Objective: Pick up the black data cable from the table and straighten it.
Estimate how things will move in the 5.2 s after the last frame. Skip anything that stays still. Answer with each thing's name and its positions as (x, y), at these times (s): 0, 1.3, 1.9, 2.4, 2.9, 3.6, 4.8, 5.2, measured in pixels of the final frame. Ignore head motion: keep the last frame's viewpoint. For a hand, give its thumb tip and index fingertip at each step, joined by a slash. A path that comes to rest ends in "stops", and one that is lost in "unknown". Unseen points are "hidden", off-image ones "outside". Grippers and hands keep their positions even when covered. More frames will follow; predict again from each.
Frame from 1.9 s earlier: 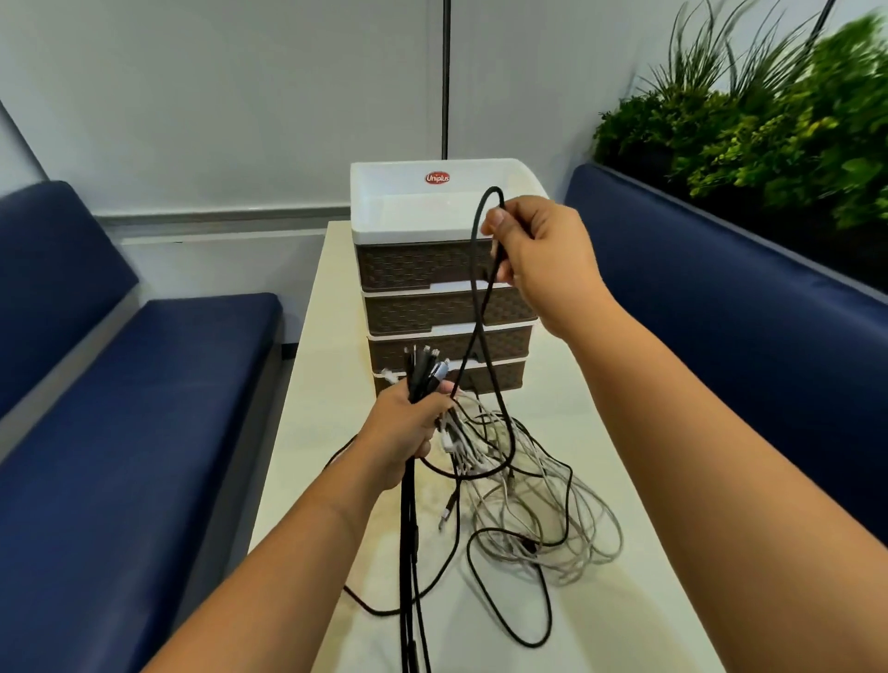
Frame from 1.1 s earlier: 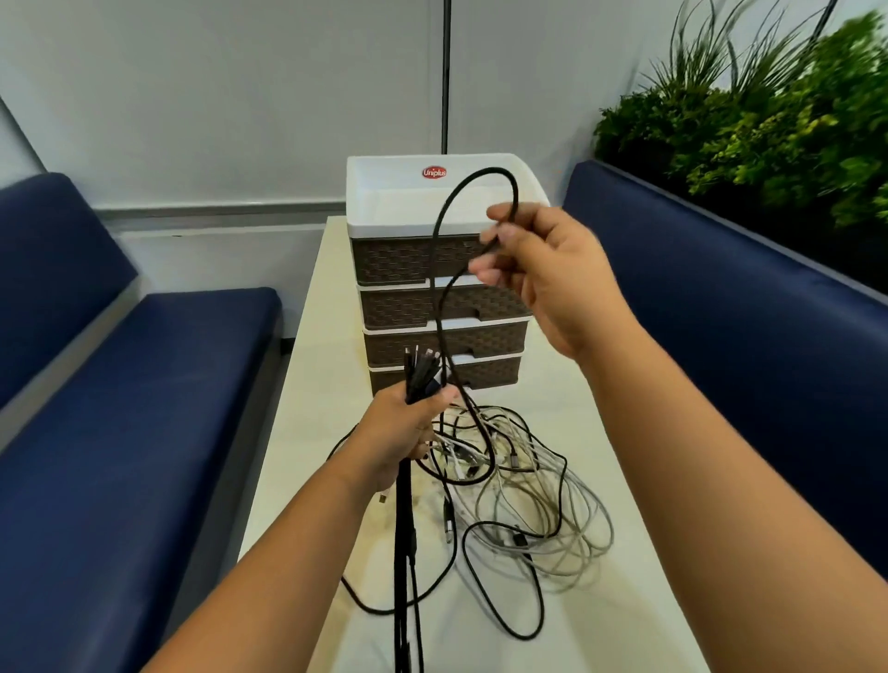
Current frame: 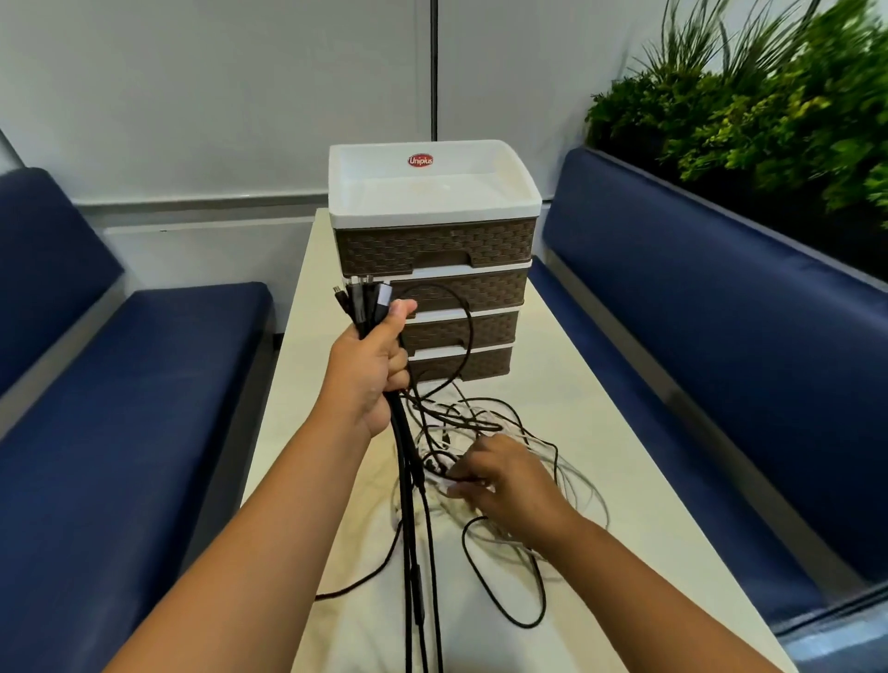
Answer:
bundle of black cables: (404, 437) outside outside outside outside outside (312, 646) (313, 635)
black data cable: (451, 472) (847, 503) outside outside hidden hidden hidden hidden
black data cable: (340, 593) (340, 593) (340, 593) (340, 593) (340, 593) (340, 593) (296, 445) (286, 450)
left hand: (402, 306)/(414, 306) (746, 498)/(746, 467) (686, 552)/(737, 611) (766, 609)/outside (782, 574)/outside (439, 585)/(461, 640) (304, 492)/(308, 517) (311, 491)/(312, 510)
right hand: (447, 486)/(449, 477) (860, 486)/(831, 511) outside outside outside outside (375, 567)/(388, 587) (364, 544)/(375, 523)

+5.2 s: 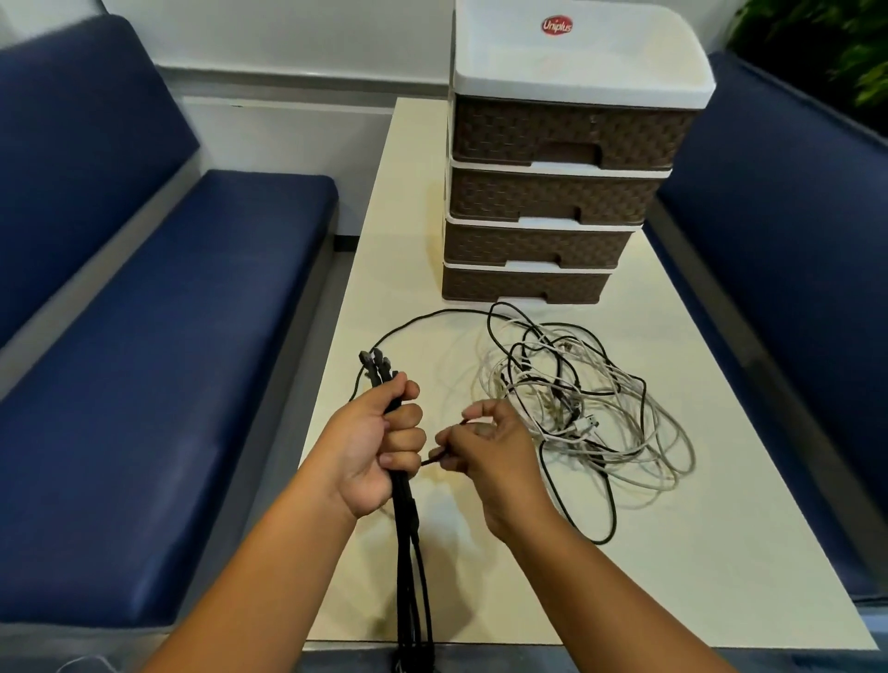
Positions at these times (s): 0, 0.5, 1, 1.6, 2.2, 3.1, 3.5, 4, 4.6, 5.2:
bundle of black cables: (404, 506) (424, 510) (440, 523) (503, 537) (482, 647) (301, 537) (291, 526) (350, 556) outside outside
black data cable: (400, 327) (449, 343) (405, 378) (430, 408) (518, 506) (379, 387) (371, 348) (474, 160) (596, 446) (534, 456)
left hand: (407, 377)/(410, 395) (438, 357)/(468, 399) (483, 386)/(493, 413) (513, 389)/(498, 439) (418, 423)/(438, 493) (308, 339)/(303, 390) (305, 338)/(298, 385) (338, 359)/(367, 396) (398, 453)/(437, 499) (418, 476)/(451, 520)
right hand: (450, 437)/(464, 421) (444, 454)/(436, 450) (503, 354)/(495, 378) (544, 335)/(529, 358) (495, 622)/(477, 662) (423, 392)/(407, 371) (414, 339)/(404, 343) (498, 167)/(490, 157) (575, 350)/(574, 403) (507, 400)/(534, 396)

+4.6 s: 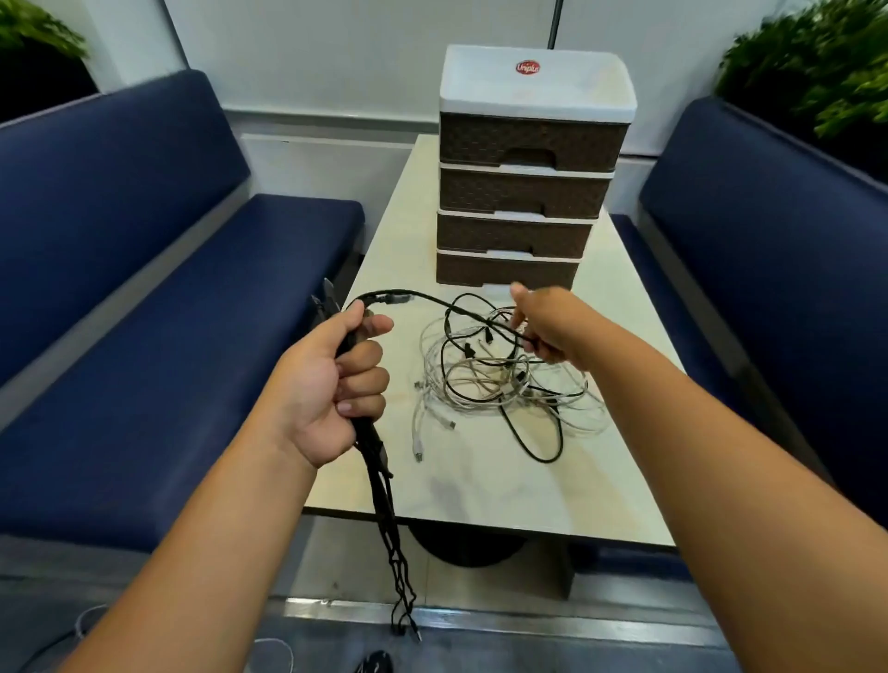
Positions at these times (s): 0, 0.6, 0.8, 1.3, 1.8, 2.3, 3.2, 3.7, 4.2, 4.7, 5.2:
bundle of black cables: (373, 458) (368, 469) (354, 448) (336, 435) (413, 575) (491, 505) (601, 502) (507, 433) (483, 386) (447, 335) (440, 339)
black data cable: (506, 330) (469, 349) (457, 345) (492, 357) (706, 441) (575, 594) hidden hidden hidden hidden hidden
left hand: (362, 306)/(382, 328) (378, 337)/(396, 360) (366, 319)/(383, 342) (374, 306)/(367, 338) (501, 392)/(455, 443) (498, 233)/(491, 320) (639, 252)/(595, 339) (504, 249)/(538, 276) (522, 254)/(532, 278) (483, 217)/(483, 252) (450, 226)/(444, 256)
right hand: (513, 287)/(513, 329) (470, 340)/(494, 340) (465, 345)/(475, 350) (436, 253)/(426, 264) (621, 331)/(589, 314) (568, 598)/(556, 602) (517, 522)/(572, 592) (507, 515)/(495, 507) (527, 190)/(519, 218) (474, 191)/(479, 185) (529, 313)/(529, 315)

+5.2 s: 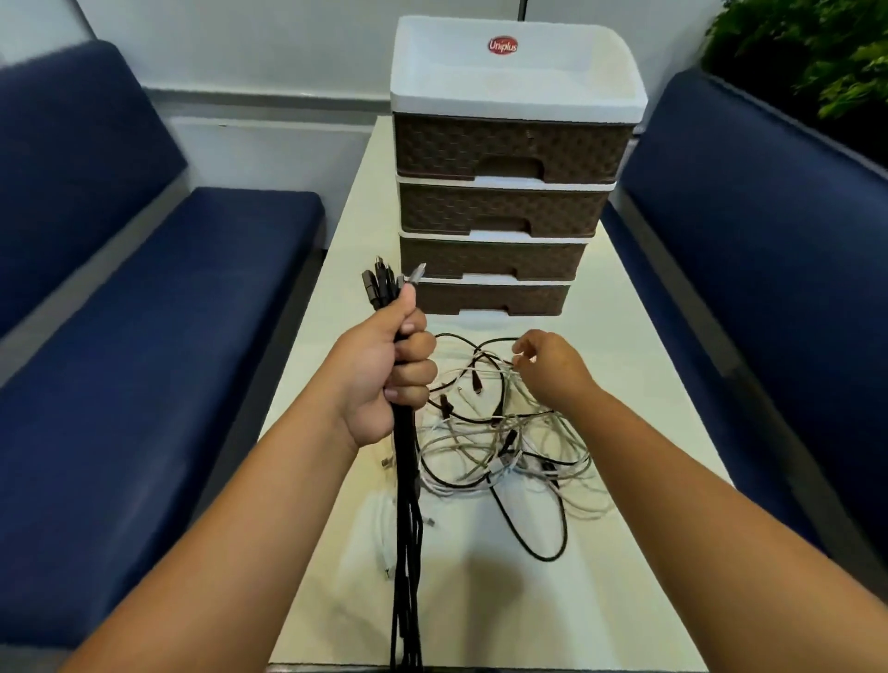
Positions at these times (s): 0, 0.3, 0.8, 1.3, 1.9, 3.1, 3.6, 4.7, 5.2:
bundle of black cables: (405, 451) (409, 446) (422, 436) (452, 436) (450, 426) (419, 435) (386, 460) outside outside
black data cable: (455, 337) (455, 337) (506, 240) (574, 230) (443, 339) (489, 586) (486, 586) outside hidden
left hand: (412, 285)/(404, 333) (402, 285)/(401, 332) (426, 279)/(425, 318) (471, 270)/(515, 307) (482, 273)/(482, 297) (388, 269)/(399, 311) (362, 269)/(372, 308) (513, 432)/(509, 587) (743, 626)/outside
right hand: (516, 358)/(516, 358) (454, 374)/(471, 379) (520, 205)/(516, 226) (570, 149)/(577, 160) (516, 276)/(472, 315) (510, 416)/(510, 472) (550, 452)/(552, 460) outside outside

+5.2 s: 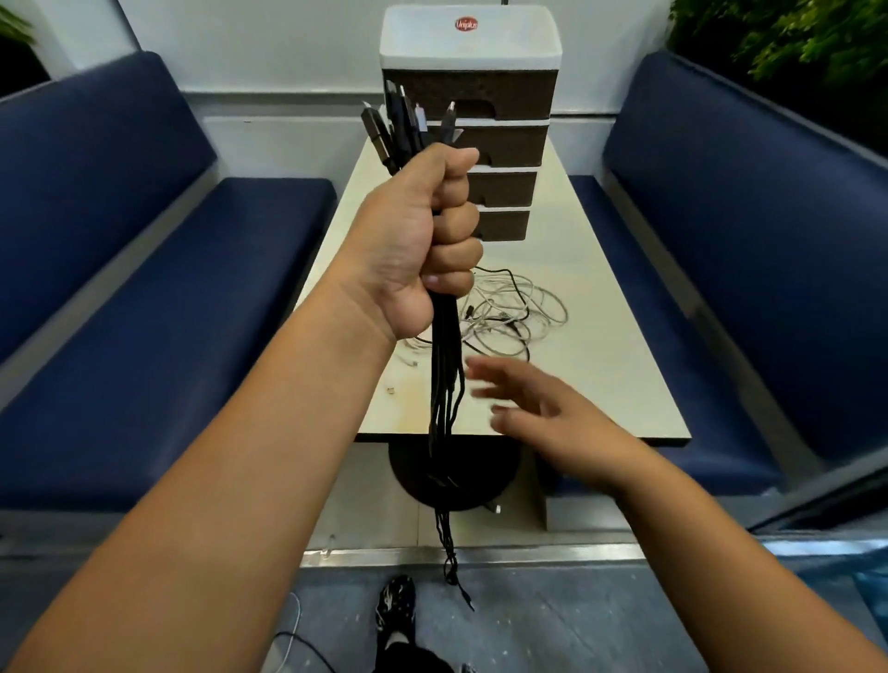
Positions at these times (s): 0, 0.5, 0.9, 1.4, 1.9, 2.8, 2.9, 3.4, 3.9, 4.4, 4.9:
bundle of black cables: (445, 347) (498, 322) (492, 316) (416, 295) (364, 263) (362, 244) (362, 243) (375, 238) (381, 247) (375, 246) (393, 259)
black data cable: (524, 354) (524, 354) (524, 354) (524, 354) (524, 354) (472, 309) (472, 308) (464, 293) (458, 290) (478, 315) (472, 291)
left hand: (475, 162)/(422, 203) (527, 95)/(472, 140) (509, 109)/(457, 155) (377, 74)/(340, 123) (340, 109)/(312, 138) (363, 121)/(341, 141) (364, 125)/(352, 139) (397, 120)/(410, 134) (383, 122)/(378, 160) (358, 119)/(356, 148) (424, 151)/(419, 163)
right hand: (489, 420)/(460, 368) (454, 460)/(486, 477) (491, 480)/(484, 399) (437, 431)/(436, 420) (446, 342)/(441, 336) (465, 78)/(446, 78) (464, 98)/(444, 85) (406, 138)/(408, 175) (381, 180)/(381, 202) (453, 193)/(455, 209) (407, 132)/(395, 124)

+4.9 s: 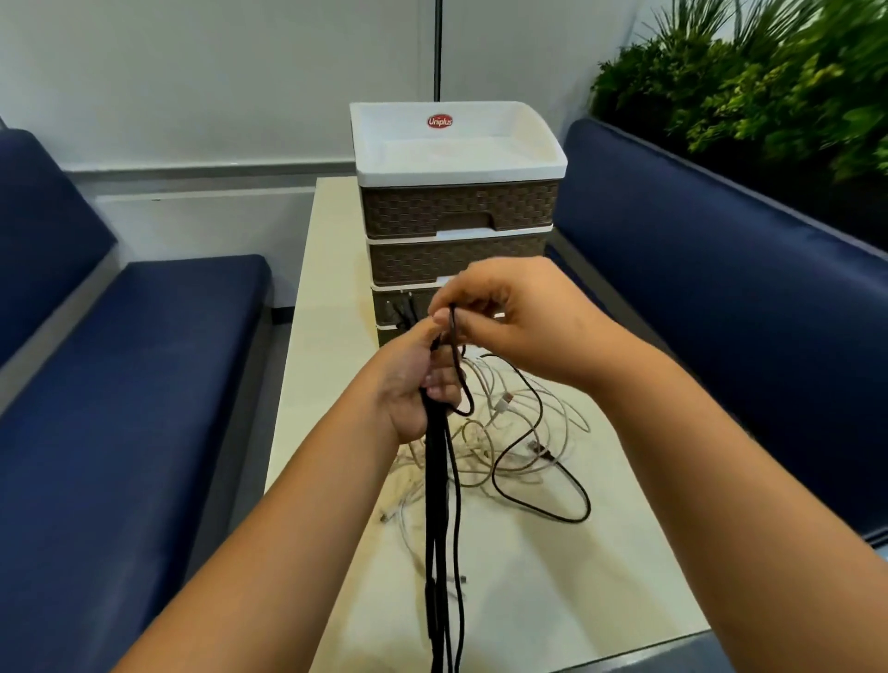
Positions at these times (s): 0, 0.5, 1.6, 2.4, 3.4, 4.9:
bundle of black cables: (437, 472) (415, 471) (416, 452) (425, 489) (415, 513) (438, 518)
black data cable: (566, 519) (568, 498) (530, 412) (498, 246) (610, 392) (654, 180)
tangle of white cables: (499, 430) (481, 424) (473, 434) (498, 403) (468, 435) (504, 431)
left hand: (452, 309)/(459, 339) (451, 331)/(421, 348) (415, 268)/(435, 306) (452, 349)/(455, 369) (383, 396)/(393, 400) (438, 386)/(444, 397)
right hand: (449, 310)/(428, 299) (511, 357)/(503, 362) (462, 352)/(464, 366) (494, 252)/(478, 275) (564, 312)/(583, 395) (673, 191)/(662, 201)

